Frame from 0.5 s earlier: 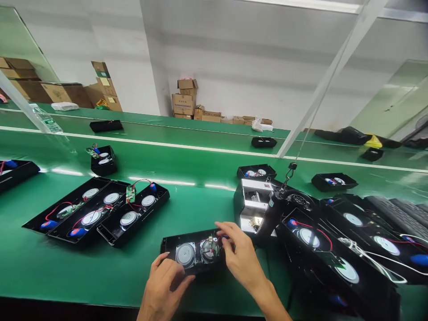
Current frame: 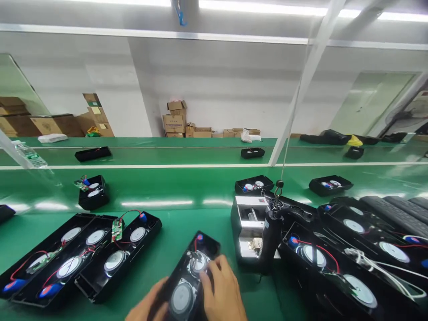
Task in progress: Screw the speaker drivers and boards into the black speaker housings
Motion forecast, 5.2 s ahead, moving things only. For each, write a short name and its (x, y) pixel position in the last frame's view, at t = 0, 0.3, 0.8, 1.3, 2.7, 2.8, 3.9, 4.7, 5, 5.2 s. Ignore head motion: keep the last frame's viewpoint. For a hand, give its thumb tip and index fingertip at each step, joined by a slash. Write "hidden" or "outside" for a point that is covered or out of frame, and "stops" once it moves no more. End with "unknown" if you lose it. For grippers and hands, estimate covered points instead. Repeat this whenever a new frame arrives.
black speaker housing with two drivers: (189, 281) (190, 276) (196, 275) (197, 286) (205, 265) (203, 265) (200, 265) (201, 267) (203, 277) (203, 283)
black electric screwdriver: (271, 236) (271, 236) (271, 236) (271, 236) (271, 236) (271, 236) (271, 236) (271, 236) (271, 236) (270, 227)
green circuit board: (194, 259) (173, 281) (183, 257) (193, 299) hidden hidden hidden hidden hidden (205, 299)
right hand: (204, 270)/(201, 274) (202, 259)/(193, 254) (186, 262)/(182, 260) (203, 291)/(193, 297) (198, 288)/(190, 279) (196, 286)/(190, 273) (195, 283)/(195, 271) (194, 281)/(192, 273) (226, 259)/(232, 234) (259, 240)/(281, 226)

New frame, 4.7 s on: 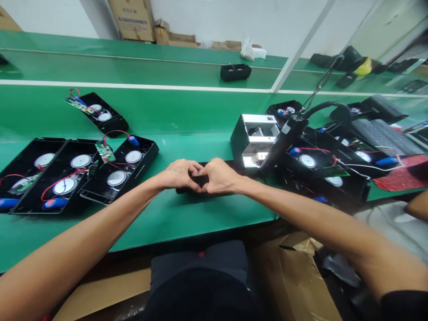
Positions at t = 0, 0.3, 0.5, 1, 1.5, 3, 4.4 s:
black speaker housing with two drivers: (207, 177) (218, 165) (225, 158) (232, 159) (231, 158) (225, 157) (196, 164)
black electric screwdriver: (284, 143) (284, 143) (282, 137) (371, 134) (350, 136) hidden (223, 146)
left hand: (201, 190)/(194, 185) (198, 198)/(197, 197) (194, 197)/(199, 200) (192, 201)/(193, 204) (194, 200)/(196, 203) (195, 199)/(198, 203) (202, 198)/(209, 195)
right hand: (202, 187)/(199, 183) (239, 164)/(248, 141) (268, 150)/(292, 137) (312, 133)/(321, 131) (297, 145)/(304, 139) unknown

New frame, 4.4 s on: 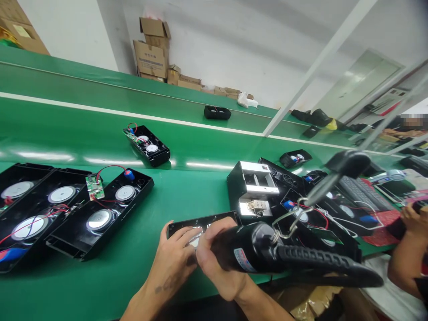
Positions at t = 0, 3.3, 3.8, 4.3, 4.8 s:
black speaker housing with two drivers: (201, 235) (230, 154) stops
black speaker housing with two drivers: (149, 146) hidden hidden (174, 248) (182, 241)
black electric screwdriver: (239, 247) (277, 202) stops
green circuit board: (136, 139) hidden hidden (168, 269) (165, 258)

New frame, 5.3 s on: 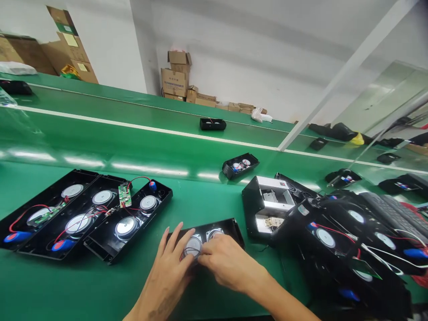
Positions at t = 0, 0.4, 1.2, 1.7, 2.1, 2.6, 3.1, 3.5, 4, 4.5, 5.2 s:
black speaker housing with two drivers: (206, 243) (205, 244) (206, 235) (207, 236) (205, 234) (202, 234) (202, 230) (202, 230) (205, 230) (208, 244) (208, 248)
green circuit board: hidden hidden hidden hidden hidden hidden hidden hidden hidden (199, 232) (206, 242)
left hand: (191, 270)/(193, 259) (193, 266)/(192, 263) (198, 253)/(188, 247) (197, 252)/(186, 247) (199, 252)/(191, 239) (199, 244)/(187, 237) (196, 237)/(187, 233) (197, 237)/(188, 232) (197, 241)/(186, 235) (193, 271)/(191, 238) (198, 258)/(198, 239)
right hand: (209, 263)/(206, 269) (212, 264)/(197, 267) (206, 251)/(198, 240) (203, 251)/(199, 243) (201, 253)/(200, 244) (197, 245)/(202, 236) (199, 238)/(203, 228) (198, 237)/(202, 229) (198, 233)/(199, 233) (201, 236)/(191, 230) (199, 247)/(199, 240)

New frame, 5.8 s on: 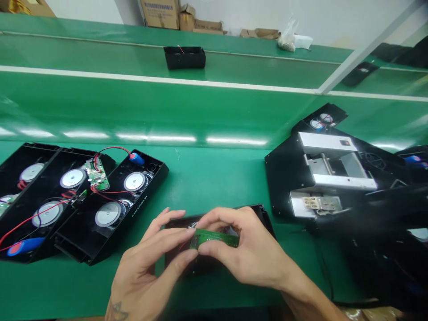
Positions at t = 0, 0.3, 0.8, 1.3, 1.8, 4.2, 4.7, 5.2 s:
green circuit board: (96, 174) (96, 174) (96, 174) (96, 174) (96, 174) (122, 201) (139, 200) (136, 197)
green circuit board: (215, 239) (208, 238) (205, 235) (205, 237) (207, 240) (206, 244) (205, 242) (203, 240)
left hand: (189, 249)/(194, 231) (185, 241)/(192, 229) (184, 236)/(189, 227) (186, 244)/(185, 233) (190, 248)/(190, 238) (132, 207)/(125, 192) (144, 203)/(139, 192) (141, 205)/(136, 190)
right hand: (199, 249)/(197, 238) (191, 244)/(190, 239) (187, 238)/(189, 242) (194, 242)/(188, 232) (194, 247)/(190, 239) (195, 247)/(190, 234) unknown

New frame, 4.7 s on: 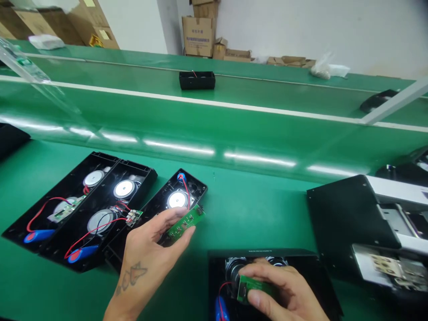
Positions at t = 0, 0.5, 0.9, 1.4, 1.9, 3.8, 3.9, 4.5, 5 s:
black speaker housing with two drivers: (271, 285) (271, 285) (271, 285) (271, 285) (271, 285) (265, 278) (262, 283) (266, 282) (267, 274)
green circuit board: (257, 291) (257, 289) (257, 287) (251, 284) (250, 283) hidden hidden hidden hidden
left hand: (191, 228)/(185, 213) (189, 229)/(184, 211) (235, 295)/(239, 277) (228, 281)/(233, 265) (227, 283)/(230, 267) unknown

